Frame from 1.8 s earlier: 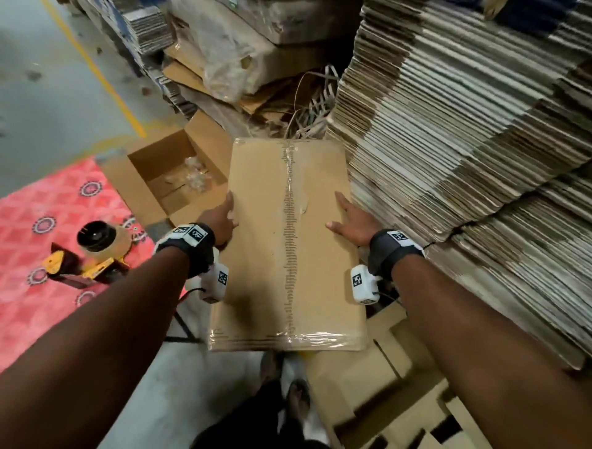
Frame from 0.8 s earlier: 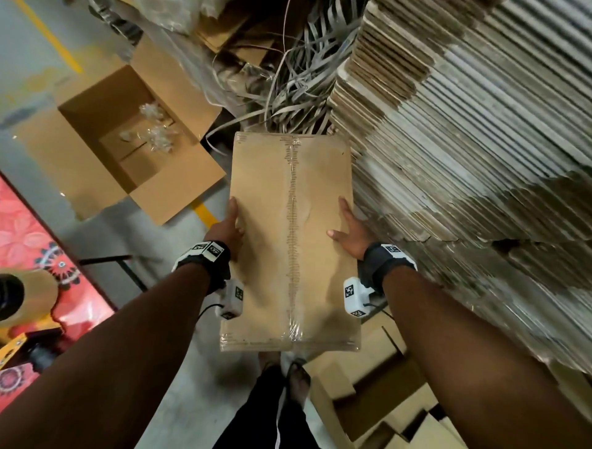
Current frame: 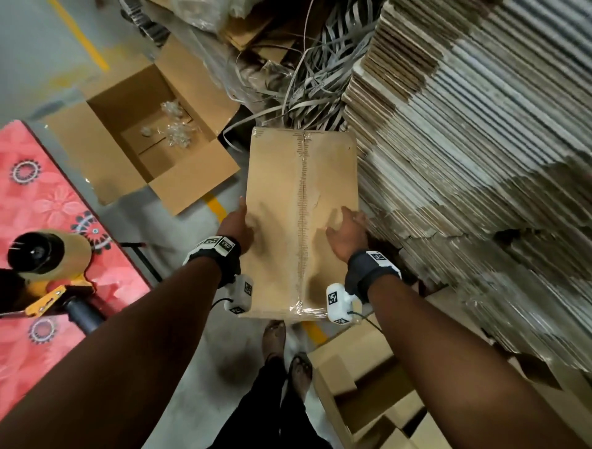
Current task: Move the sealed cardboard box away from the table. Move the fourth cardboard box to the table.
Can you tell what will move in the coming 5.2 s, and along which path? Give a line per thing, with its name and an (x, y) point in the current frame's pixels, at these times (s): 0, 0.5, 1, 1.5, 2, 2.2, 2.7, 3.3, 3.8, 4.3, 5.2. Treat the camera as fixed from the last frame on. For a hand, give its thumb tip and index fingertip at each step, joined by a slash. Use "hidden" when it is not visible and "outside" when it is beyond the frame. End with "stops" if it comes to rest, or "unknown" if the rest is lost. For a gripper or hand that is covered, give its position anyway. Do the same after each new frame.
left hand: (251, 229)/(240, 196) (178, 331)/(152, 296) outside outside outside outside outside outside outside outside unknown
right hand: (327, 230)/(339, 209) (215, 327)/(218, 297) outside outside outside outside outside outside outside outside unknown

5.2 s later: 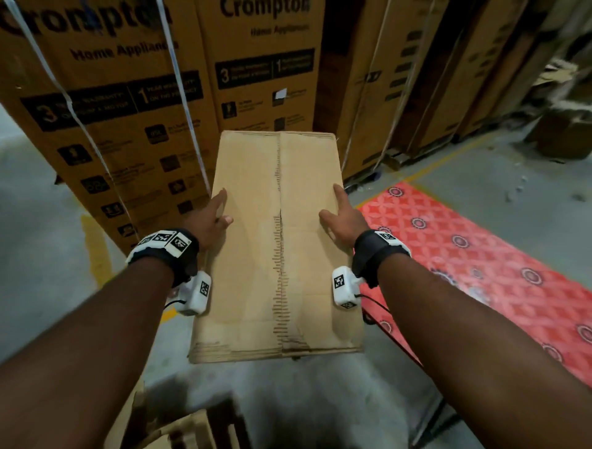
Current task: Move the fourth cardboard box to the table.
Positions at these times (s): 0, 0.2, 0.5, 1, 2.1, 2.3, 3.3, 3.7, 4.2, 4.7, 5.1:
brown cardboard box with striped diamond label: (278, 243) (330, 248) (425, 278) (520, 311) (542, 309) (552, 313) (546, 274) (531, 264) (526, 261) (532, 275) (523, 272)
left hand: (231, 216)/(224, 190) (287, 217)/(283, 191) (385, 236)/(382, 209) (480, 257)/(478, 231) (496, 280)/(492, 249) (489, 302)/(484, 264) (482, 304)/(483, 273) (442, 278)/(462, 251) (515, 347)/(486, 280) (444, 310)/(445, 260) (442, 303)/(463, 271)
right hand: (325, 212)/(340, 185) (382, 224)/(398, 198) (488, 263)/(507, 237) outside outside outside (526, 354)/(553, 322) (487, 326)/(516, 303) (540, 341)/(552, 289) (474, 326)/(503, 294) (561, 336)/outside

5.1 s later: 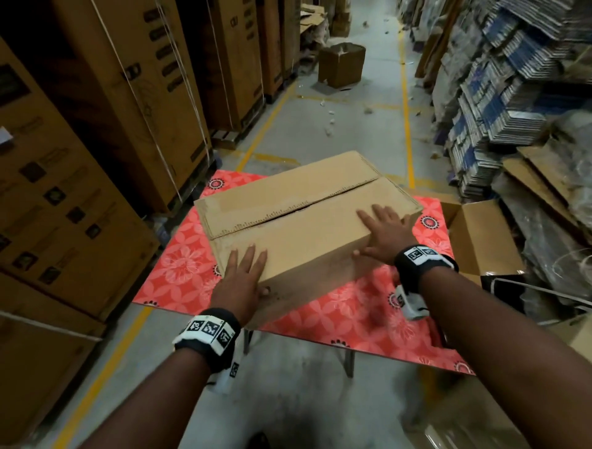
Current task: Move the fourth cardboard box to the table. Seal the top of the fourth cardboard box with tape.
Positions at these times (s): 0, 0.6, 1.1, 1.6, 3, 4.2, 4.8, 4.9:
brown cardboard box with striped diamond label: (305, 222) (286, 224) (283, 218) stops
orange and black tape dispenser: (432, 278) (432, 278) (432, 278) (425, 266) (434, 198) (200, 126) (224, 132) (224, 136)
left hand: (263, 287)/(264, 249) (239, 258)/(248, 223) (257, 251)/(259, 213) (322, 253)/(317, 220) (317, 250)/(314, 225) (196, 171)/(197, 163) (214, 175)/(218, 172) (212, 176)/(215, 174)
right hand: (352, 253)/(359, 209) (335, 264)/(351, 226) (343, 265)/(354, 234) (408, 285)/(424, 261) (419, 245)/(438, 242) (244, 163)/(250, 151) (265, 157)/(268, 145) (267, 159)/(268, 149)

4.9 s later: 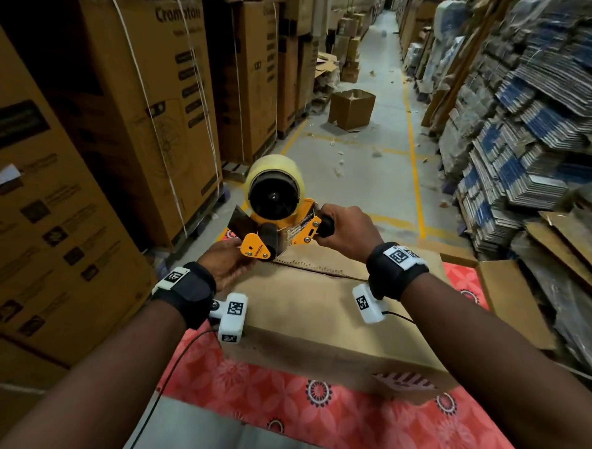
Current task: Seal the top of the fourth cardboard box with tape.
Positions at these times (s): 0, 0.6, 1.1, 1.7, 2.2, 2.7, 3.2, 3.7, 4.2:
orange and black tape dispenser: (276, 215) (265, 222) (263, 235) (265, 236) (269, 240) (269, 241) (268, 240) (272, 241) (322, 255)
left hand: (249, 250)/(255, 249) (214, 247)/(215, 235) (225, 265)/(228, 263) (234, 274)/(234, 266) (236, 248)/(240, 254) (241, 263)/(237, 274) (234, 267)/(237, 266) (240, 278)/(240, 265) (252, 278)/(252, 249)
right hand: (317, 238)/(320, 227) (304, 245)/(309, 229) (303, 253)/(306, 238) (305, 254)/(309, 240) (306, 261)/(309, 247) (306, 263)/(308, 248) (303, 260)/(307, 252) (311, 260)/(316, 251) (359, 272)/(359, 261)

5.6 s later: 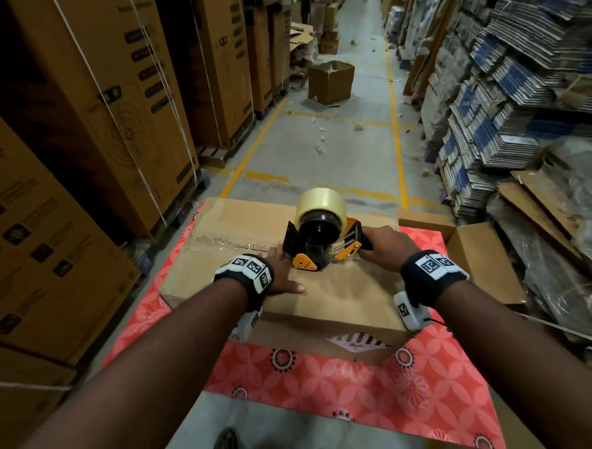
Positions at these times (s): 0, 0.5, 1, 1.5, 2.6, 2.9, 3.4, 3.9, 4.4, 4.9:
orange and black tape dispenser: (324, 234) (378, 239) (370, 241) (416, 243) (444, 256) (444, 257) (442, 269) (429, 275) (449, 292) (447, 311)
left hand: (303, 291)/(295, 249) (301, 289)/(286, 248) (351, 290)/(342, 255) (348, 290)/(334, 253) (407, 305)/(381, 258) (412, 311)/(402, 259) stops
right hand: (360, 249)/(358, 241) (412, 257)/(411, 249) (413, 254)/(410, 244) (449, 265)/(449, 255) (474, 282)/(471, 267) (472, 284)/(469, 270) (472, 291)/(469, 280) (455, 300)/(454, 290) (448, 329)/(453, 334) (424, 333)/(432, 341)

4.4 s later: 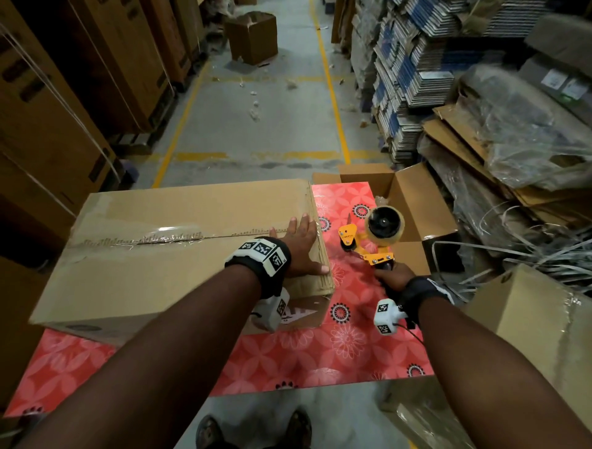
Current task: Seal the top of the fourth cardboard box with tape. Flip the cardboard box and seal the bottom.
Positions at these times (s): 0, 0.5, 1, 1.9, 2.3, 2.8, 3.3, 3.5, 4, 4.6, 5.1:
brown cardboard box with striped diamond label: (187, 255) (186, 254) (183, 257) (196, 260) (188, 262) (183, 264) (181, 265) (169, 267) (169, 266) (174, 260) (119, 231)
orange and black tape dispenser: (373, 241) (373, 260) (380, 258) stops
left hand: (327, 271)/(313, 222) (327, 271)/(312, 221) (322, 273)/(308, 220) (206, 272)/(191, 229) (140, 281)/(123, 235) (104, 282)/(90, 236) (92, 282)/(68, 241) (69, 288)/(94, 265) (52, 276)/(68, 282) (73, 252)/(101, 221) (58, 282)/(67, 254)
right hand: (376, 277)/(379, 281) (354, 286)/(363, 292) (311, 223)/(299, 235) (245, 256)/(263, 237) (238, 264)/(263, 246) (191, 272)/(216, 236) (141, 279)/(178, 240) (111, 282)/(144, 246) (54, 292)/(91, 262) (38, 309)/(77, 250) (92, 325)/(83, 272)

